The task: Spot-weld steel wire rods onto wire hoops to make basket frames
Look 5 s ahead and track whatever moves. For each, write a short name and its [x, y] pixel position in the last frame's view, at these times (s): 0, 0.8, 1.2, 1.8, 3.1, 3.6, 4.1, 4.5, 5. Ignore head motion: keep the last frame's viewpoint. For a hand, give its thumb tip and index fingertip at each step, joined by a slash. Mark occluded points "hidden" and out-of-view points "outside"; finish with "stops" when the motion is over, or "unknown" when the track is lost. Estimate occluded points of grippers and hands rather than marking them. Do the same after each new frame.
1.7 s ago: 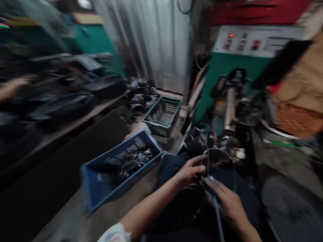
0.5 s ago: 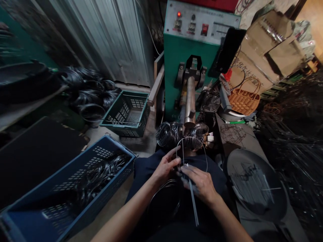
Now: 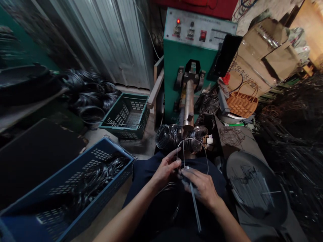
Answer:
steel wire hoop: [193, 159] [188, 136] [188, 127] [179, 158] [175, 164] [175, 162] [175, 160] [175, 153] [174, 128]
bunch of straight steel rods: [194, 199] [193, 171] [196, 156] [214, 179] [197, 194] [199, 191] [198, 187] [197, 176] [206, 170]
left hand: [181, 161]/[180, 149] [181, 139]/[179, 131] [180, 127]/[179, 122] [177, 151]/[177, 152] [173, 157]/[172, 159] [173, 155]/[172, 156] [173, 153]/[172, 155] [173, 146]/[171, 148] [173, 123]/[170, 125]
right hand: [187, 183]/[181, 172] [187, 155]/[188, 152] [189, 142]/[188, 141] [196, 169]/[191, 163] [186, 185]/[181, 173] [186, 183]/[182, 171] [186, 181]/[182, 169] [185, 173]/[183, 160] [185, 130]/[188, 133]

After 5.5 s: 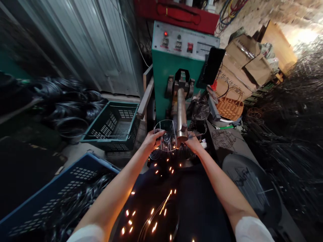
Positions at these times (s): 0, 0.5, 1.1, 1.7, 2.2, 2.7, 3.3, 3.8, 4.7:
steel wire hoop: [169, 136] [191, 166] hidden hidden hidden hidden hidden hidden hidden
steel wire hoop: hidden hidden [165, 215] [161, 229] [179, 182] [184, 176] [188, 172] [190, 168] [182, 136]
bunch of straight steel rods: [210, 172] [216, 165] [212, 156] [200, 183] [186, 214] [186, 211] [191, 207] [193, 202] [196, 164]
left hand: [166, 131]/[164, 133] [189, 168]/[189, 169] [149, 218]/[155, 215] [145, 227]/[149, 221] [169, 185]/[165, 172] [173, 180]/[169, 167] [176, 177]/[172, 163] [178, 172]/[174, 160] [173, 138]/[171, 132]
right hand: [179, 136]/[183, 140] [201, 164]/[205, 169] [206, 154]/[206, 154] [200, 187]/[200, 183] [176, 216]/[172, 189] [180, 204]/[172, 183] [186, 200]/[175, 182] [188, 196]/[178, 179] [185, 150]/[185, 151]

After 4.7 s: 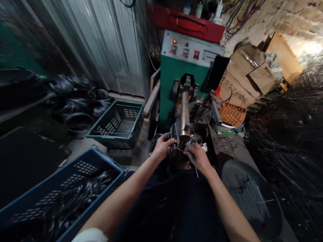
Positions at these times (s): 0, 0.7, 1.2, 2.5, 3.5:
steel wire hoop: [183, 137] [177, 153] [170, 179] [171, 174] [171, 140]
bunch of straight steel rods: [195, 166] [196, 189] hidden hidden hidden
left hand: [175, 139]/[173, 133] [174, 145]/[173, 146] [167, 172]/[163, 175] [168, 166]/[164, 170] [169, 135]/[165, 137]
right hand: [186, 152]/[186, 153] [182, 170]/[180, 167] [181, 204]/[181, 186] [183, 201]/[176, 177] [184, 137]/[184, 139]

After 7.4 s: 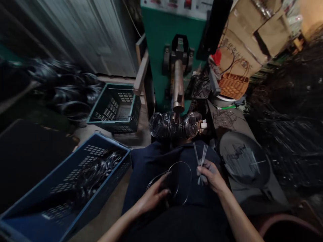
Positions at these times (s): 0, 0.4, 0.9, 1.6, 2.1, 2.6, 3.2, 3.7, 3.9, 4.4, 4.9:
steel wire hoop: [178, 183] [177, 177] [186, 161] [190, 155] [190, 148] [188, 143] [186, 140] [179, 115] [180, 113] [174, 128] [169, 153]
bunch of straight steel rods: [201, 163] [207, 166] [187, 184] [187, 175] [188, 168] [188, 163] [191, 167] [193, 137] [194, 135] [191, 152] [201, 150]
left hand: [169, 192]/[172, 173] [174, 176]/[170, 161] [177, 161]/[176, 151] [179, 158]/[178, 148] [179, 152]/[178, 141] [177, 147]/[176, 137] [176, 143]/[174, 133] [172, 117]/[170, 111] [172, 115]/[171, 110] [171, 122]/[171, 123] [165, 146]/[164, 148]
right hand: [198, 166]/[198, 165] [203, 169]/[202, 167] [181, 188]/[177, 169] [184, 176]/[178, 159] [185, 170]/[177, 154] [186, 165]/[177, 149] [183, 160]/[177, 147] [182, 129]/[183, 129] [182, 127]/[183, 128] [181, 142]/[178, 141] [198, 149]/[201, 149]

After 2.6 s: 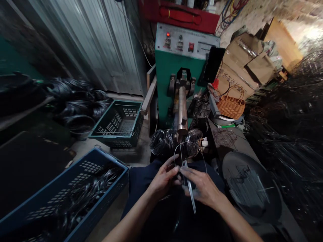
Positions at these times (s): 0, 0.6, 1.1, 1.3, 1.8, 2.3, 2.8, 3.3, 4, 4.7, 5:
steel wire hoop: [190, 163] [189, 160] [182, 133] [182, 132] [177, 147] [170, 174] [171, 174] [172, 176] [170, 172] [171, 165] [171, 157]
bunch of straight steel rods: [190, 187] [193, 192] [195, 157] [196, 155] [194, 175] [204, 173] [192, 193] [193, 197] [195, 196] [196, 186] [196, 177]
left hand: [179, 168]/[178, 156] [178, 163]/[176, 152] [174, 135]/[173, 129] [175, 134]/[174, 128] [173, 141]/[173, 142] [167, 166]/[165, 168] [168, 166]/[166, 169] [168, 168]/[165, 172] [167, 163]/[164, 168] [168, 157]/[165, 161] [167, 151]/[164, 153]
right hand: [188, 189]/[179, 170] [185, 183]/[178, 168] [184, 148]/[185, 147] [184, 146]/[185, 146] [183, 163]/[180, 161] [201, 171]/[204, 170] [184, 195]/[178, 177] [183, 200]/[178, 183] [182, 196]/[178, 178] [183, 187]/[179, 171] [183, 174]/[181, 161]

